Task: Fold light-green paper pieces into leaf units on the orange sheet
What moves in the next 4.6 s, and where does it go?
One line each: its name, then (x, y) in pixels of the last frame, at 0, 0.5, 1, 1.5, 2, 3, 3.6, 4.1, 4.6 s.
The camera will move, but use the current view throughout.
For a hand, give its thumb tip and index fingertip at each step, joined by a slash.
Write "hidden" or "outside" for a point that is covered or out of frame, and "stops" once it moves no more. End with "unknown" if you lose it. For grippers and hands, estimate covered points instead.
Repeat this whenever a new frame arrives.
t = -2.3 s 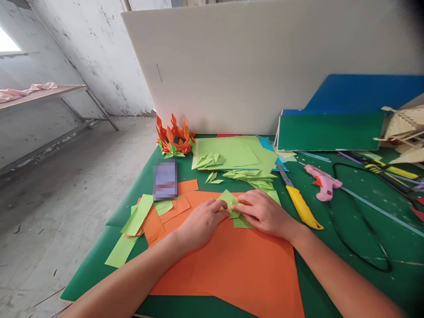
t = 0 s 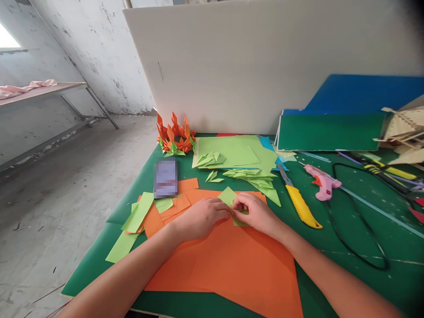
left hand: (220, 217)/(234, 221) (223, 218)/(229, 224) (220, 219)/(231, 222) (225, 216)/(228, 223) (224, 216)/(237, 219) (225, 226)/(245, 218) (223, 224)/(242, 218) (222, 222)/(241, 217) (225, 221)/(241, 218)
right hand: (233, 210)/(237, 213) (240, 206)/(236, 210) (245, 209)/(236, 216) (250, 202)/(242, 207) (244, 204)/(238, 207) (242, 202)/(240, 195) (241, 203)/(240, 205) (242, 203)/(240, 208) (242, 204)/(239, 210)

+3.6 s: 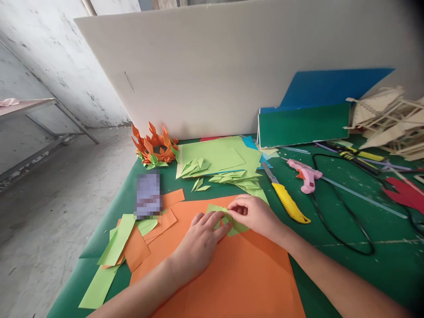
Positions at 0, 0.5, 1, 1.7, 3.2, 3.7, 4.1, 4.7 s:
small light-green paper square: (214, 211) (215, 213) (214, 212) (216, 217) (215, 227) (216, 229) stops
left hand: (214, 237)/(233, 227) (213, 235)/(232, 226) (215, 233)/(232, 227) (217, 233)/(232, 227) (210, 222)/(227, 219) (208, 226)/(229, 222) stops
right hand: (231, 211)/(230, 213) (231, 211)/(230, 217) (231, 212)/(229, 218) (232, 213)/(230, 219) (231, 223)/(230, 217) (234, 217)/(233, 220) (234, 218)/(234, 223) (232, 212)/(235, 217)

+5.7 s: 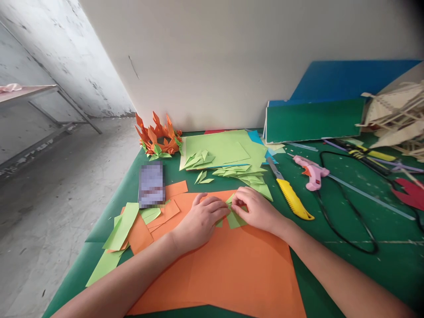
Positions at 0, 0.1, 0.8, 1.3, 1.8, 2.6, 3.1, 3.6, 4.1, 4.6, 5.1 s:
left hand: (210, 218)/(232, 216) (210, 218)/(232, 215) (210, 220)/(232, 215) (211, 220)/(231, 216) (222, 217)/(230, 212) (229, 222)/(235, 213) stops
right hand: (235, 204)/(239, 209) (235, 204)/(239, 209) (236, 204)/(237, 207) (237, 201)/(226, 200) (235, 206)/(237, 209) (234, 203)/(234, 206) (236, 206)/(232, 211) stops

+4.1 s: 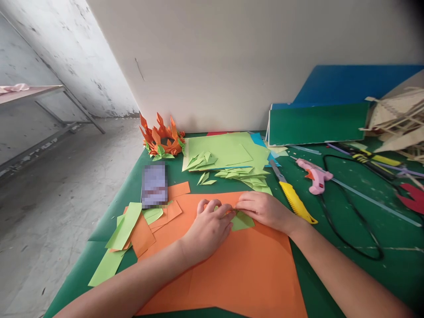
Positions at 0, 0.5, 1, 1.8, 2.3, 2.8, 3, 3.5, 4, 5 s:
left hand: (230, 223)/(237, 217) (230, 223)/(237, 216) (229, 222)/(238, 216) (228, 223)/(234, 220) (218, 219)/(234, 217) (222, 220)/(235, 219) (226, 217)/(233, 219) (225, 216)/(230, 221) (224, 218)/(229, 223) (225, 219)/(234, 219)

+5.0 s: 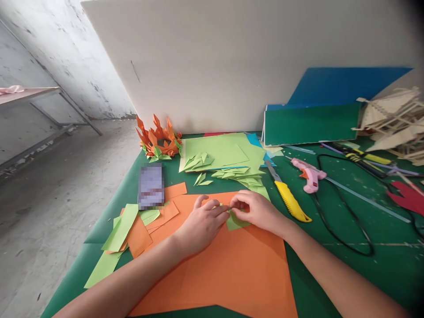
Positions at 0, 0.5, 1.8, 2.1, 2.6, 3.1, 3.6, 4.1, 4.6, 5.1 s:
left hand: (221, 219)/(230, 219) (220, 218)/(232, 217) (218, 220)/(232, 220) (220, 219)/(231, 218) (229, 205)/(226, 208) (228, 197)/(221, 210) (228, 201)/(223, 208) (223, 202)/(221, 212) (226, 203)/(222, 209) (229, 205)/(222, 210)
right hand: (236, 209)/(234, 210) (235, 208)/(236, 212) (234, 207)/(231, 207) (234, 207)/(229, 208) (230, 204)/(232, 212) (228, 202)/(234, 209) (229, 202)/(234, 210) (226, 207)/(234, 214) stops

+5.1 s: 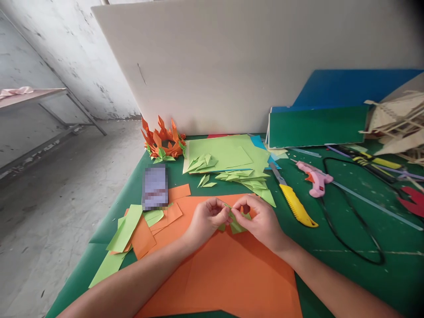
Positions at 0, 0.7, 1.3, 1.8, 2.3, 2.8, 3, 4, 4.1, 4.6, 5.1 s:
left hand: (234, 208)/(227, 212) (233, 211)/(228, 216) (230, 206)/(229, 214) (229, 208)/(227, 215) (229, 208)/(229, 213) (227, 206)/(225, 213) (226, 203)/(225, 213) (226, 200)/(222, 209) (227, 202)/(223, 210) (234, 206)/(229, 216) (236, 215)/(231, 219)

